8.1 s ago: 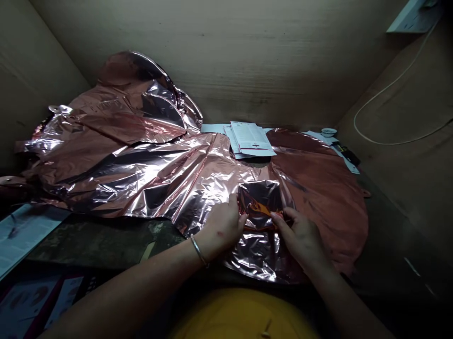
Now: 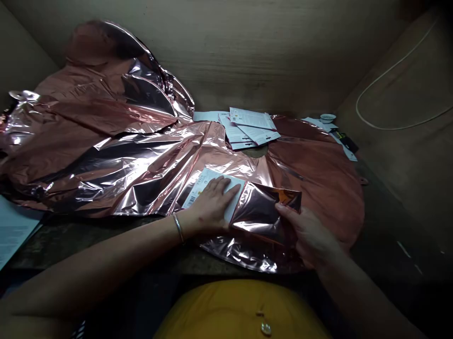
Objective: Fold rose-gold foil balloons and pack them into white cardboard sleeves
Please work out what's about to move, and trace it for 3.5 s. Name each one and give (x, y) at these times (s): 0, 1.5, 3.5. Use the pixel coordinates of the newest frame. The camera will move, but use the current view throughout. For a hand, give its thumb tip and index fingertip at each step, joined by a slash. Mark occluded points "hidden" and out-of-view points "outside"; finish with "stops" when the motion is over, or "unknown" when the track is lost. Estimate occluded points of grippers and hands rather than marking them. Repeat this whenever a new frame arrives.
folded rose-gold foil balloon: (267, 211) (250, 218) (312, 197)
white cardboard sleeve: (212, 196) (222, 190) (231, 197)
left hand: (240, 239)/(240, 187) (235, 221)/(232, 182) (219, 229)/(238, 173)
right hand: (275, 204)/(275, 203) (258, 204)/(252, 197) (314, 190)/(305, 191)

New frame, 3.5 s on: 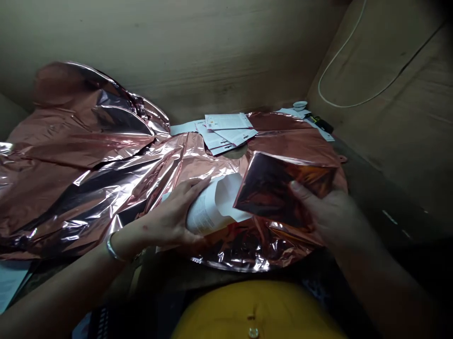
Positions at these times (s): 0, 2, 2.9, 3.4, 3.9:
folded rose-gold foil balloon: (283, 190) (240, 227) hidden hidden hidden
white cardboard sleeve: (211, 205) (214, 226) (227, 213) (222, 215) (221, 212)
left hand: (205, 240)/(213, 181) (219, 262)/(234, 201) (222, 241)/(231, 221) (214, 241)/(221, 229) (209, 244)/(215, 232)
right hand: (281, 184)/(278, 185) (237, 202)/(239, 211) (253, 234)/(239, 223) (231, 225)/(229, 228) (223, 233)/(217, 232)

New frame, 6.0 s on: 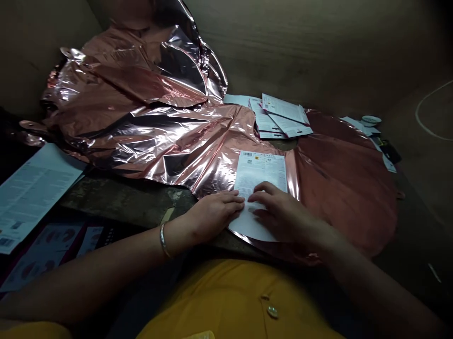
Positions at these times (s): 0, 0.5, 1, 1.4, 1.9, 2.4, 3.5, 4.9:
white cardboard sleeve: (260, 191) (260, 194) (259, 190) (260, 191) (262, 187) (288, 198) (373, 235) (276, 119)
left hand: (241, 213)/(246, 207) (239, 213)/(246, 209) (254, 234)/(253, 221) (251, 227)/(248, 226) (246, 214)/(243, 177) (294, 236)/(282, 205) (387, 283)/(355, 250) (272, 113)/(266, 115)

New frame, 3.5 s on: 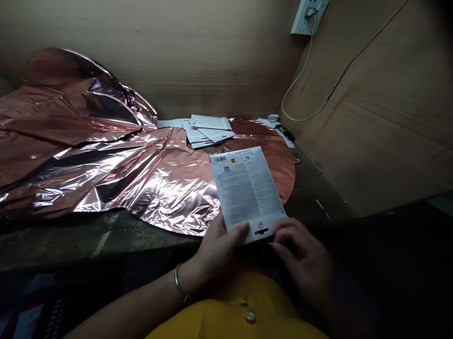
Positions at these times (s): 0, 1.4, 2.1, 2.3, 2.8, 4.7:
white cardboard sleeve: (247, 193) (210, 132) (202, 126) (188, 123) hidden hidden
stack of packed balloon sleeves: (208, 131) (205, 132) (199, 123) (188, 115) (184, 137) (186, 187)
left hand: (250, 219)/(247, 208) (195, 130)/(194, 132) (197, 124)/(198, 122) (183, 123)/(186, 118) (173, 153)/(171, 141) (186, 166)/(185, 172)
right hand: (280, 243)/(280, 251) (216, 124)/(217, 125) (211, 112)/(220, 108) (207, 111)/(207, 114) (194, 154)/(196, 150) (217, 150)/(214, 149)

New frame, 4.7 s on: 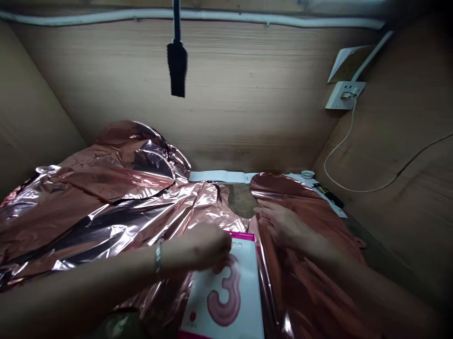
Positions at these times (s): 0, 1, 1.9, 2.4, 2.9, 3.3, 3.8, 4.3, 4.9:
small white label sheet: hidden (239, 157) (249, 198) (253, 199) (249, 202) (249, 201) (249, 201) (252, 204) (258, 201)
left hand: (227, 246)/(225, 254) (231, 165)/(232, 165) (251, 206)/(248, 205) (247, 198)/(249, 202) (249, 198)/(252, 197) (252, 196)/(255, 198) (251, 198)/(254, 199) (255, 197)/(259, 199) (246, 191)/(256, 205)
right hand: (262, 223)/(256, 218) (259, 213)/(257, 202) (257, 196)/(258, 195) (255, 199)/(259, 195) (254, 200)/(258, 196) (256, 199)/(256, 195) (256, 199)/(256, 197) (267, 196)/(266, 196) (271, 194)/(275, 196)

